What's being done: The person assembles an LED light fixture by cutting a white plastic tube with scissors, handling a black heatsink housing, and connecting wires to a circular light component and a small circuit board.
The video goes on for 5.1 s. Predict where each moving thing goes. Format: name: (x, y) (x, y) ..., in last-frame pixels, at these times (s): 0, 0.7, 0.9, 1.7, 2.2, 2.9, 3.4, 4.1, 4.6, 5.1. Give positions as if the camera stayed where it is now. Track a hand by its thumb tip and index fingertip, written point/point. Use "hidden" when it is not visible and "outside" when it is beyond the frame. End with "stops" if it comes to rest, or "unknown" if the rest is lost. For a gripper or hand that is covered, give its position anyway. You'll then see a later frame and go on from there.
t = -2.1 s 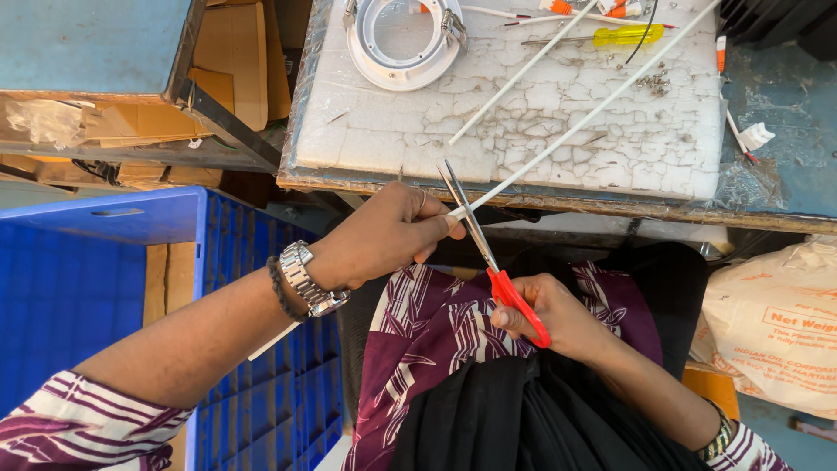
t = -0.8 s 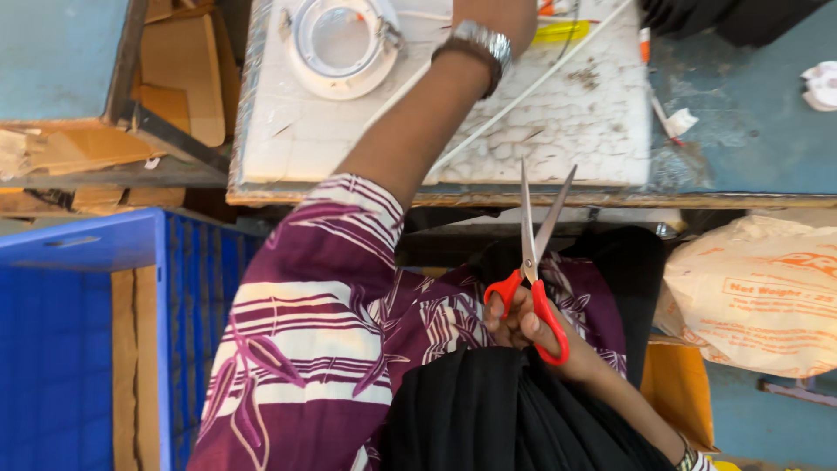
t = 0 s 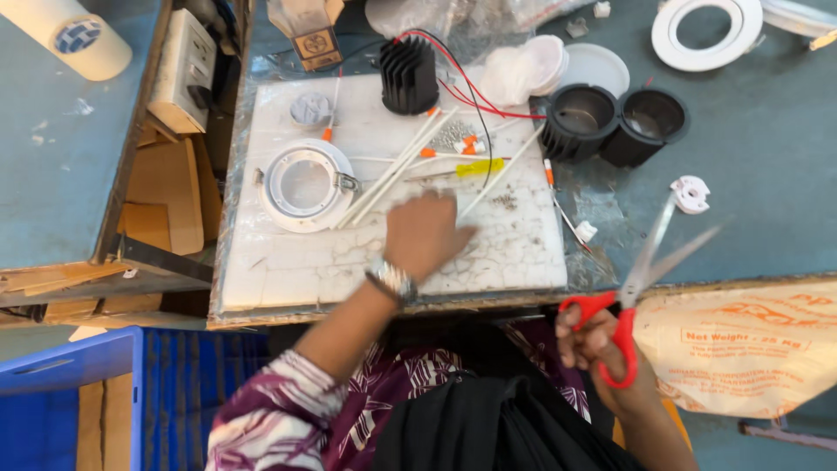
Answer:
red-handled scissors: (628, 296) hidden hidden (203, 267) (65, 206) (41, 204) stops
long white plastic tube: (501, 174) (28, 219) (36, 213) (25, 223) stops
black round heatsink housing: (578, 120) (578, 120) (578, 120) (578, 120) (578, 120) (578, 120) (558, 135) (403, 263) (389, 247) (392, 246)
left hand: (471, 228)/(446, 214) (33, 233)/(27, 211) (32, 215)/(25, 192) (241, 244)/(207, 222) (59, 206)/(44, 206) (90, 196)/(77, 191) (430, 334)/(438, 292) (417, 307)/(393, 223) (424, 278)/(379, 217) (398, 278)/(349, 219)

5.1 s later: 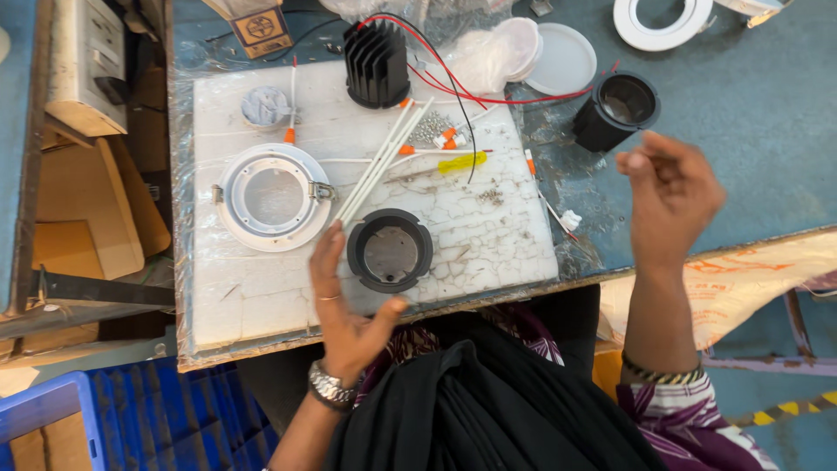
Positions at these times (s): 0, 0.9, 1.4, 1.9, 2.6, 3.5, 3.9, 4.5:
loose red wire: hidden (444, 82) (436, 53) (472, 111) (401, 281) (509, 151) (529, 171) (536, 179)
left hand: (407, 295)/(344, 234) (378, 137)/(366, 110) (385, 125)/(377, 110) (465, 161)/(465, 133) (210, 430)/(153, 457) (375, 185)/(367, 192) (390, 212)/(388, 206) (393, 215)/(392, 209)
right hand: (627, 158)/(636, 146) (480, 85)/(460, 64) (427, 67)/(439, 53) (483, 126)/(486, 119) (548, 227)/(544, 210) (643, 138)/(649, 134) (667, 146)/(674, 150) (681, 155)/(689, 164)

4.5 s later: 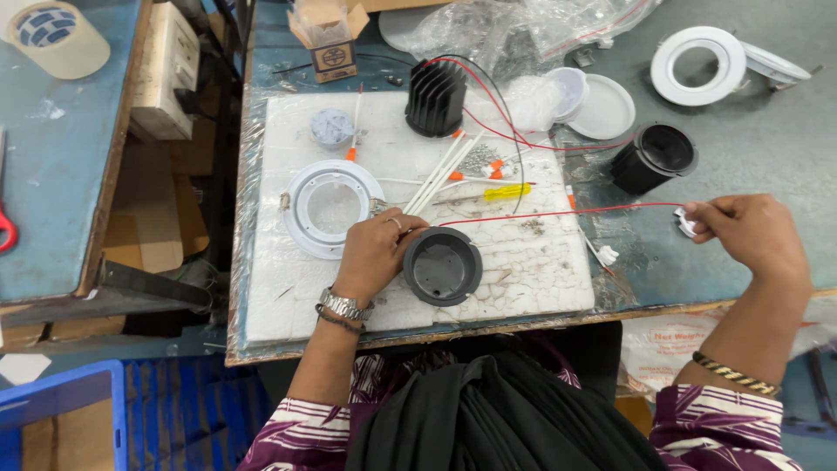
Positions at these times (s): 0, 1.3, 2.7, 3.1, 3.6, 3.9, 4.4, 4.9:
loose red wire: (556, 213) (537, 213) (539, 201) (561, 195) (562, 196) (463, 196) (448, 198) (444, 196)
white round LED holder: (687, 222) (446, 181) (395, 214) (387, 213) (380, 213) stops
left hand: (423, 232)/(422, 226) (413, 227)/(413, 219) (400, 218)/(397, 219) stops
right hand: (691, 207)/(697, 216) (449, 177)/(436, 154) (410, 211)/(396, 200) (411, 209)/(393, 200) (403, 205)/(388, 198) (367, 155)/(350, 129) (338, 137)/(340, 133) (341, 138)/(344, 137)

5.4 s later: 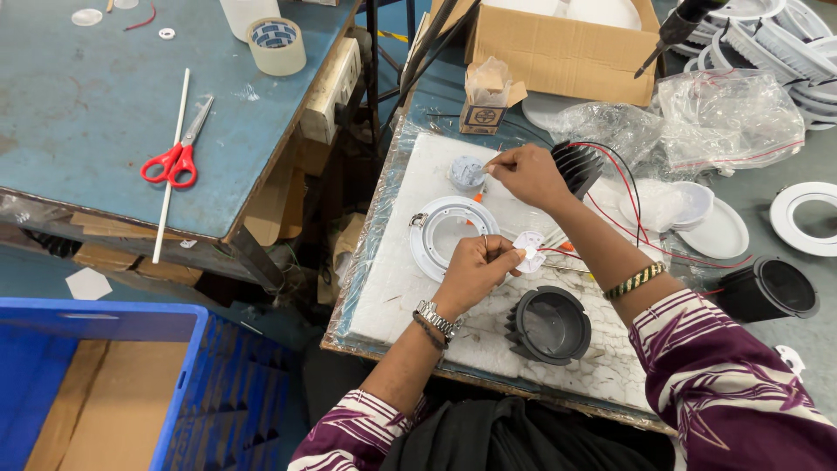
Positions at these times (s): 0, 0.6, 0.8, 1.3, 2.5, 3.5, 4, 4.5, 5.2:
loose red wire: (575, 256) (577, 261) (565, 258) (565, 259) (658, 288) (667, 292) stops
thin paste applicator stick: (481, 169) (481, 166) (479, 176) (476, 179) (548, 241) (546, 244) (549, 245) (552, 244) (556, 247)
right hand: (490, 169)/(490, 164) (494, 168)/(493, 162) (486, 178)/(487, 175) (486, 182)/(486, 180) (563, 256)/(559, 241) (566, 257)/(557, 244) (577, 256)/(563, 240) (575, 253)/(566, 240) (576, 259)/(569, 247)

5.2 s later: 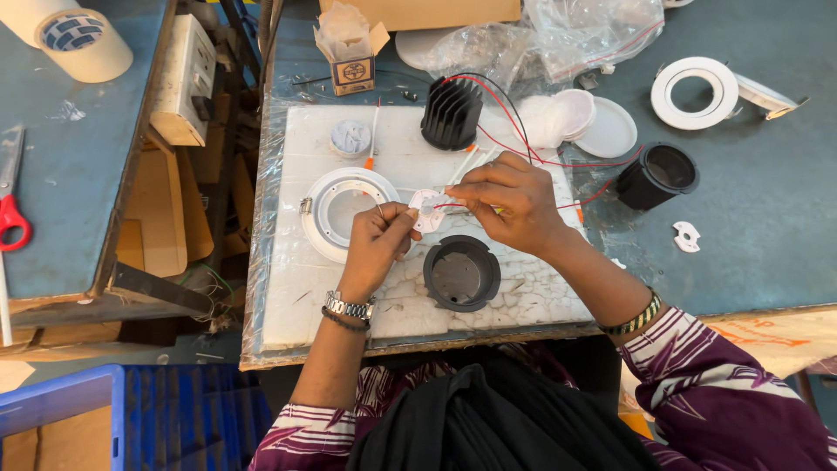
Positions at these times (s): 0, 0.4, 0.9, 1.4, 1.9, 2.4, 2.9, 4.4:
loose red wire: (562, 207) (502, 210) (478, 224) (474, 196) (527, 225) (565, 236) (567, 233) (490, 201)
white round LED holder: (428, 209) (430, 213) (434, 235) (418, 207) (425, 251) (444, 278) (459, 283) (381, 229)
thin paste applicator stick: (442, 195) (438, 154) (348, 148) hidden hidden hidden hidden hidden
left hand: (413, 213)/(421, 224) (417, 217)/(424, 222) (423, 244)/(430, 246) (403, 213)/(411, 216) (409, 257)/(411, 262) (426, 282)/(429, 278) (441, 287)/(446, 284) (368, 234)/(378, 238)
right hand: (467, 200)/(453, 191) (445, 156)/(446, 152) (361, 149)/(363, 151) (454, 166)/(459, 162) (507, 230)/(506, 205) (484, 288)/(467, 263) (486, 284)/(469, 272) (810, 119)/(783, 141)

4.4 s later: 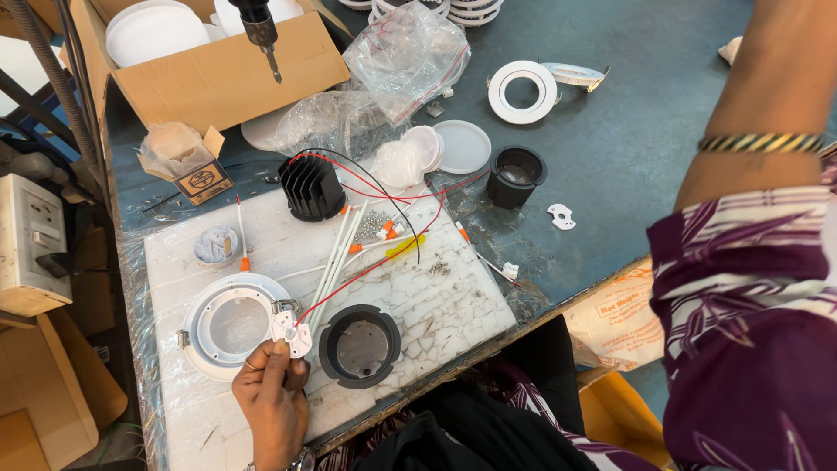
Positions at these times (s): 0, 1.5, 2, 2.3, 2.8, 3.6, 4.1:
right hand: (583, 105)/(575, 128) (566, 157)/(539, 173) (695, 35)/(639, 44) (598, 120)/(571, 126) (445, 287)/(447, 282) (437, 301)/(432, 284) (456, 268)/(457, 260)

